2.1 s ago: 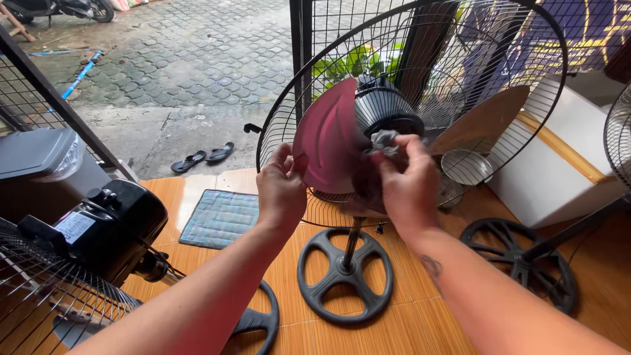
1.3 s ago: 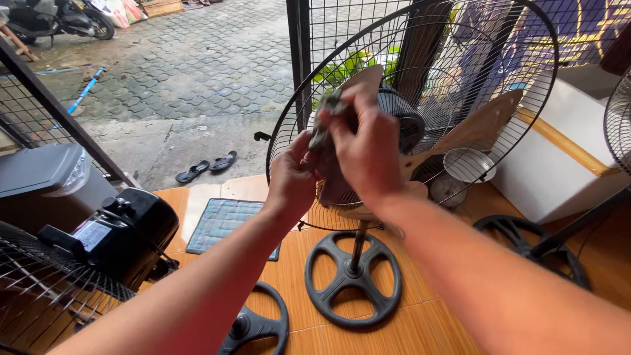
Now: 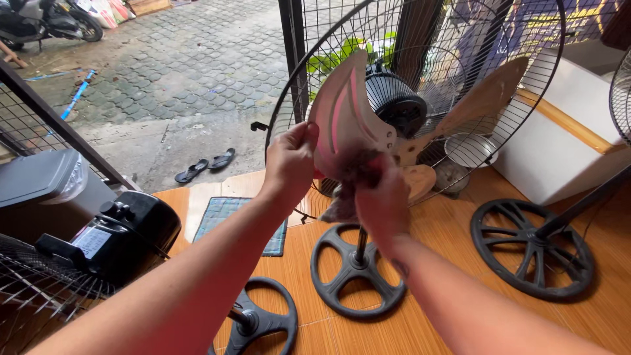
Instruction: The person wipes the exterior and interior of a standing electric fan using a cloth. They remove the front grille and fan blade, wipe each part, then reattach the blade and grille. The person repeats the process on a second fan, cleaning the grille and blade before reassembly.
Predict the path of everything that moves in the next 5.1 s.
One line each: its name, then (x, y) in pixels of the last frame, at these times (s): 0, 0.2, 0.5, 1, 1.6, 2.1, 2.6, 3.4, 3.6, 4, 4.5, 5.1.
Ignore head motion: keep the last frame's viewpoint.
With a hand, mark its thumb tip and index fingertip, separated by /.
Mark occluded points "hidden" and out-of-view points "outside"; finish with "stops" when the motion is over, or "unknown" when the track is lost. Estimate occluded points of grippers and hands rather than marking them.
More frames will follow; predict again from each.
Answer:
gray cleaning cloth: (352, 185) (320, 187) (369, 198) (383, 142) (380, 124) (354, 111) (430, 197) (432, 148) (434, 145) (441, 100) (494, 83) (428, 58)
three-wing metal fan blade: (399, 153) (402, 153) (401, 148) (405, 151) (397, 150) (397, 147) (397, 152) (412, 141) (415, 139) (425, 136) (425, 139) (421, 140)
left hand: (318, 127)/(330, 132) (320, 127)/(329, 134) (312, 122)/(322, 137) (309, 132)/(313, 137) (313, 128)/(289, 124) (310, 143)/(304, 133) (305, 147)/(306, 146) (417, 114)/(395, 96) (399, 92)/(395, 86) (398, 92)/(398, 76) (398, 89)/(397, 74) (388, 94)/(387, 69)
right hand: (363, 176)/(367, 168) (326, 169)/(325, 159) (409, 157)/(389, 147) (369, 97)/(358, 107) (355, 94)/(344, 111) (333, 48)/(320, 73) (469, 167)/(449, 161) (443, 119)/(439, 106) (441, 115)/(438, 105) (470, 56)/(463, 47) (535, 62)/(518, 38) (440, 6)/(453, 8)

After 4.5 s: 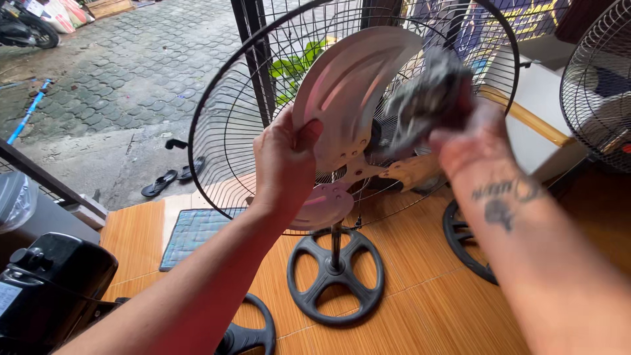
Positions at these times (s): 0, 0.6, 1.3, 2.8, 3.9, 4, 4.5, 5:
gray cleaning cloth: (426, 101) (345, 84) (362, 81) (336, 222) (368, 145) (320, 195) (308, 178) (310, 184)
three-wing metal fan blade: (355, 170) (354, 168) (350, 170) (340, 179) (358, 167) (352, 166) (355, 170) (360, 167)
left hand: (319, 118)/(319, 101) (313, 121)/(311, 94) (308, 139)/(315, 99) (296, 133)/(294, 94) (358, 155)/(376, 134) (306, 181)/(312, 165) (298, 123)/(309, 126) (310, 113)/(328, 115)
right hand: (463, 78)/(443, 54) (350, 29)/(363, 31) (395, 29)/(410, 5) (377, 179)/(374, 173) (353, 138)/(353, 132) (354, 135)/(350, 133) (355, 137)/(351, 136) (355, 138)/(352, 141)

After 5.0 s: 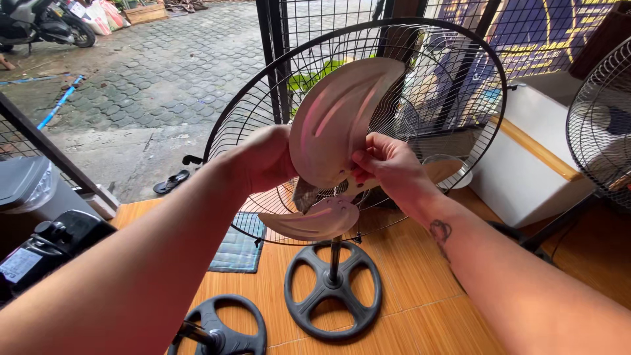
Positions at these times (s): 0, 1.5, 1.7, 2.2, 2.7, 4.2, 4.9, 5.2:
gray cleaning cloth: (308, 192) (388, 192) (365, 181) (393, 115) (426, 124) (376, 87) (378, 103) (340, 220)
left hand: (313, 128)/(331, 131) (390, 164)/(389, 148) (352, 145)/(352, 139) (328, 145)/(329, 128) (328, 141)/(327, 128) (324, 147)/(324, 120) (327, 140)/(332, 114) (309, 124)/(323, 124)
right hand: (355, 155)/(352, 157) (388, 186)/(380, 169) (379, 171)/(380, 153) (416, 100)/(414, 87) (441, 105)/(463, 93) (388, 81)/(391, 65) (368, 97)/(394, 91) (348, 193)/(349, 185)

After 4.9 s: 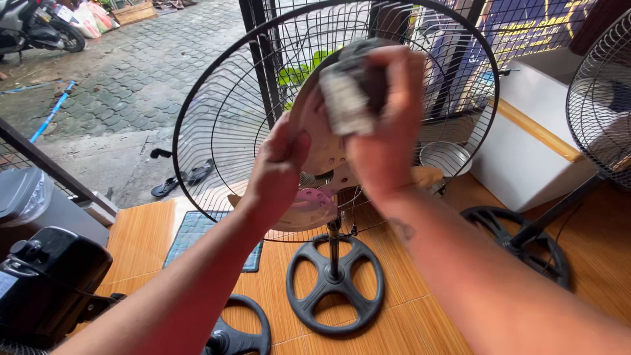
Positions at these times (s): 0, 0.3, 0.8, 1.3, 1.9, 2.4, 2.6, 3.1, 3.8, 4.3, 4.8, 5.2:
gray cleaning cloth: (353, 89) (326, 215) (350, 158) (409, 146) (397, 21) (396, 37) (399, 41) (384, 75) (299, 112) (239, 42) (195, 136) (284, 126)
three-wing metal fan blade: (343, 177) (341, 168) (333, 176) (331, 175) (262, 223) stops
black standing fan without front grille: (335, 128) (335, 128) (335, 128) (335, 128) (346, 119) (319, 111) (323, 104) (375, 85) (349, 132) (330, 164) (311, 155) (315, 151)
left hand: (305, 132)/(310, 104) (286, 116)/(303, 115) (292, 130)/(280, 106) (277, 129)/(246, 101) (291, 14)/(287, 9) outside outside outside (143, 113)/outside (108, 167)/(96, 169) (109, 170)/(133, 178) (102, 154)/(126, 162)
right hand: (342, 84)/(368, 75) (333, 186)/(333, 178) (352, 80)/(317, 104) (438, 134)/(413, 116) outside outside/(376, 34) outside/(385, 25) (368, 54)/(331, 17) (310, 94)/(293, 91) (249, 51)/outside (211, 123)/(196, 126) (279, 102)/(262, 114)

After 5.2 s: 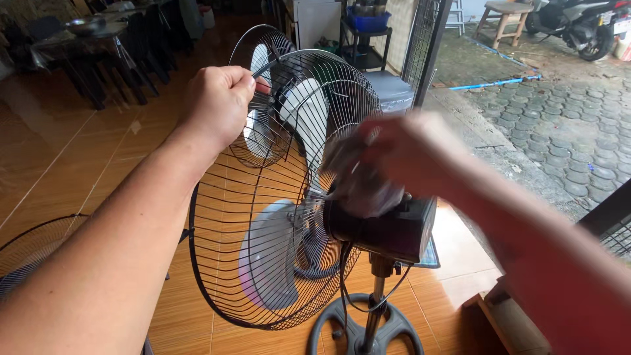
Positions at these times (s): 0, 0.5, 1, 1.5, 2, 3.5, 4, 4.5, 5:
gray cleaning cloth: (357, 176) (355, 231) (459, 190) (340, 256) (324, 267) (258, 230) (320, 279) (352, 306) (342, 346)
black standing fan without front grille: (345, 212) (362, 208) (377, 209) (358, 211) (330, 217) (320, 249) (319, 246) (328, 245) (327, 246)
left hand: (250, 79)/(264, 93) (282, 80)/(292, 96) (318, 75)/(321, 93) (301, 79)/(309, 88) (277, 78)/(291, 86) (252, 158)/(281, 150) (246, 150)/(274, 147) (240, 152)/(273, 148) (241, 154)/(277, 148)
right hand: (374, 160)/(358, 153) (383, 245)/(366, 236) (458, 199)/(467, 190) (340, 289)/(343, 255) (331, 256)/(318, 239) (230, 281)/(247, 246) (283, 311)/(297, 281) (379, 301)/(362, 291) (345, 347)/(361, 329)

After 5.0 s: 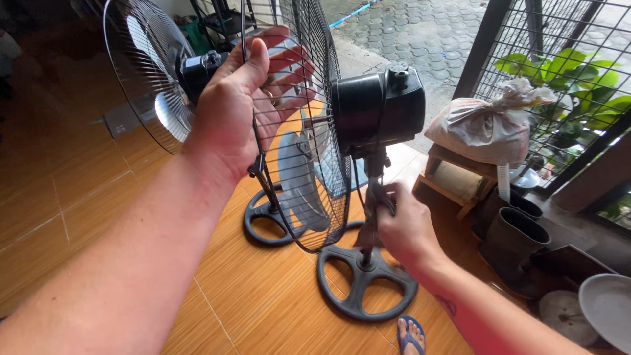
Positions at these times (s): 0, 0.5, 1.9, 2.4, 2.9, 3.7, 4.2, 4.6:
gray cleaning cloth: (375, 209) (344, 211) (340, 220) (326, 233) (383, 19) outside outside outside
black standing fan without front grille: (347, 110) (357, 113) (327, 118) (322, 116) (340, 100) (308, 100) (307, 100) (316, 107)
left hand: (257, 44)/(282, 32) (259, 184)/(308, 172) (260, 234)/(284, 241) (254, 228)/(282, 235) outside/(140, 1) outside outside outside
right hand: (379, 206)/(382, 192) (349, 209)/(352, 208) (342, 214)/(337, 219) (334, 232)/(332, 240) outside/(386, 3) outside outside outside

